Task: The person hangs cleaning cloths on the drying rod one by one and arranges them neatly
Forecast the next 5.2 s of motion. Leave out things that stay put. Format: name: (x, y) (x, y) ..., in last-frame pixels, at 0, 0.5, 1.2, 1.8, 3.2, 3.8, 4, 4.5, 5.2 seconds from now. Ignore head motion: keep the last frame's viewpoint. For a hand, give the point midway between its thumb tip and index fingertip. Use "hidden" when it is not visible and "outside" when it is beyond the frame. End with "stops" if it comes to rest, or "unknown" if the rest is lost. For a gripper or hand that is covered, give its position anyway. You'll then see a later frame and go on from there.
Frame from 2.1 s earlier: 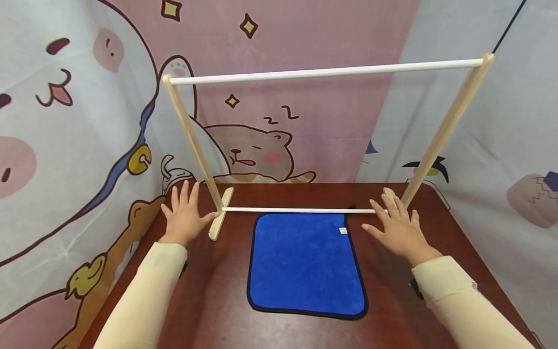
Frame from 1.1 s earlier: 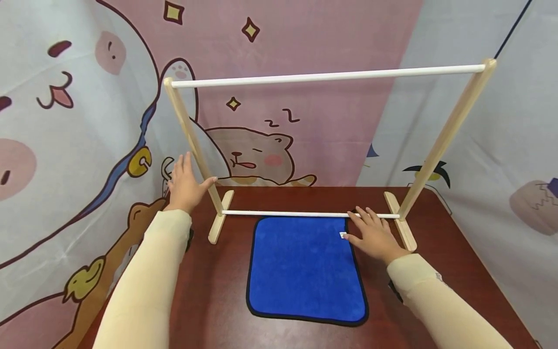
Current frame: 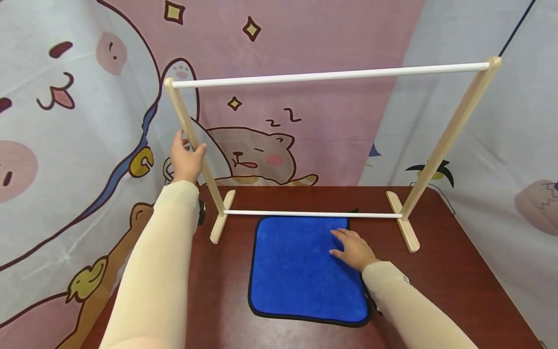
blue cleaning cloth with black trim: (308, 269) (307, 269) (306, 270) (307, 269) (323, 239) (323, 212) (324, 197) (322, 187) (337, 162)
right hand: (338, 242) (334, 248) (333, 251) (336, 248) (338, 197) (344, 167) (347, 153) (353, 128) (382, 86)

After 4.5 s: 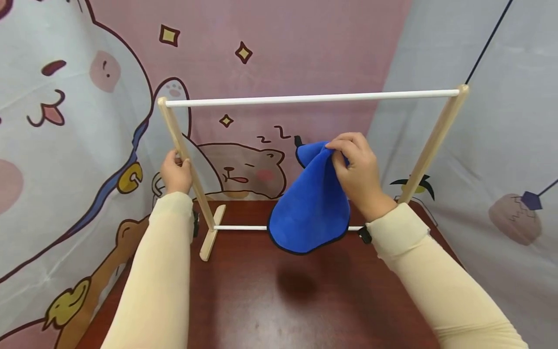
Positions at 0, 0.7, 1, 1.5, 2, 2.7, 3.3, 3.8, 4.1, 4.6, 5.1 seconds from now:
blue cleaning cloth with black trim: (312, 202) (325, 180) (332, 171) (337, 157) (336, 146) (332, 142) (327, 139) (323, 140) (319, 139) (310, 119) (305, 102)
left hand: (189, 153) (189, 153) (189, 153) (189, 153) (190, 163) (274, 188) (314, 202) (300, 178) (287, 158) (264, 114) (249, 77)
right hand: (339, 146) (365, 109) (376, 93) (380, 77) (377, 71) (369, 69) (361, 65) (361, 71) (365, 68) (379, 60) (381, 58)

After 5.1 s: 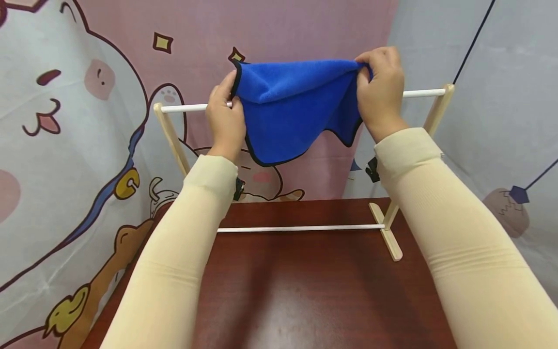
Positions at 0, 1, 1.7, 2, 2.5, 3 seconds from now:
blue cleaning cloth with black trim: (296, 105) (299, 130) (300, 130) stops
left hand: (242, 82) (234, 87) (233, 107) (236, 121) (244, 131) (246, 129)
right hand: (368, 61) (350, 80) (364, 92) (373, 96) (381, 113) (379, 114)

